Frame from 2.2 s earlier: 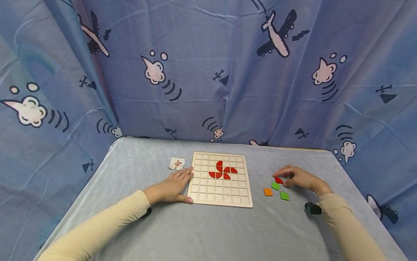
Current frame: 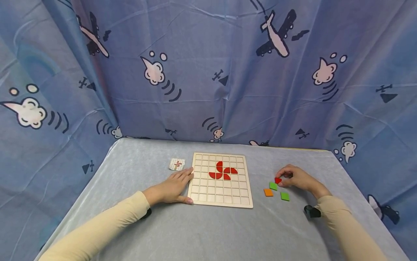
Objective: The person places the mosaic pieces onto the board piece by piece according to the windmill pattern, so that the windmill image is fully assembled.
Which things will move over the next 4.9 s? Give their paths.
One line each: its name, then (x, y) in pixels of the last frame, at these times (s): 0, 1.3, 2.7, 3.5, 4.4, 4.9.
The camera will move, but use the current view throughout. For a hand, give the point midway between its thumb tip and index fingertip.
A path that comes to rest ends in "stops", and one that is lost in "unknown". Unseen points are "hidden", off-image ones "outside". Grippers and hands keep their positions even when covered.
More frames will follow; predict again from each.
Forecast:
red quarter-circle mosaic piece: (278, 181) (271, 179) (235, 181) (228, 183) stops
right hand: (283, 180) (276, 179) (240, 182) (233, 183) stops

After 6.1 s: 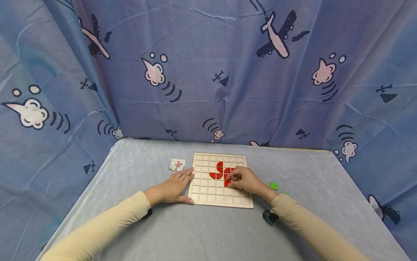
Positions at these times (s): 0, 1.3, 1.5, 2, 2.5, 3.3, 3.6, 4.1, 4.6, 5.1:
right hand: (233, 182) (236, 180) (236, 180) (245, 173) (274, 174) (283, 183) stops

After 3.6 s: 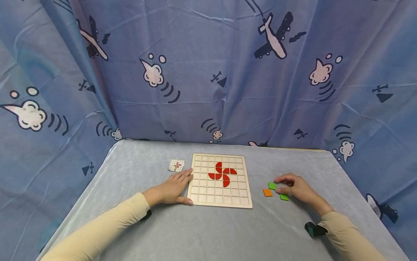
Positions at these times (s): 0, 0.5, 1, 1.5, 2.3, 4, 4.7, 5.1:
green square mosaic piece: (272, 186) (272, 186) (272, 186) (272, 186) (273, 182) (227, 183) (220, 182) (220, 183)
right hand: (281, 184) (281, 185) (281, 186) (280, 186) (280, 182) (235, 183) (229, 183) (228, 183)

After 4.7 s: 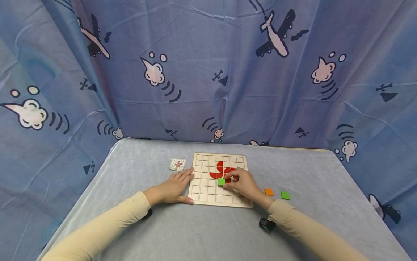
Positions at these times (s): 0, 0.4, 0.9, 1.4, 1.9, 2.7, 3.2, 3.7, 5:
right hand: (230, 183) (229, 183) (229, 183) (229, 183) (229, 184) (229, 184) (229, 184) (233, 180) (278, 186)

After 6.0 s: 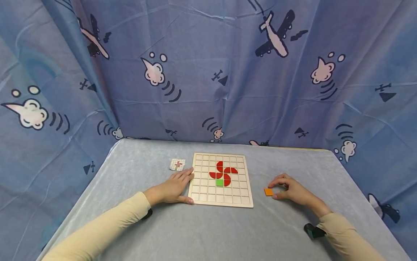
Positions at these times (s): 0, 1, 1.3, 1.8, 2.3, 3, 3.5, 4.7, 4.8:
orange square mosaic piece: (268, 192) (268, 192) (268, 192) (269, 191) (266, 186) (247, 185) (231, 184) (220, 189) (221, 189)
right hand: (276, 191) (277, 191) (276, 192) (276, 191) (273, 187) (255, 185) (240, 185) (229, 190) (229, 190)

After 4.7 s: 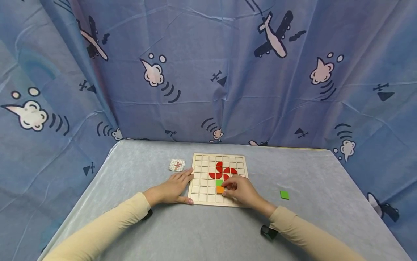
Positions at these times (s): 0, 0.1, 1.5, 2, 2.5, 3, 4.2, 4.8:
right hand: (228, 191) (228, 191) (228, 191) (228, 191) (228, 191) (229, 191) (277, 180) (292, 188)

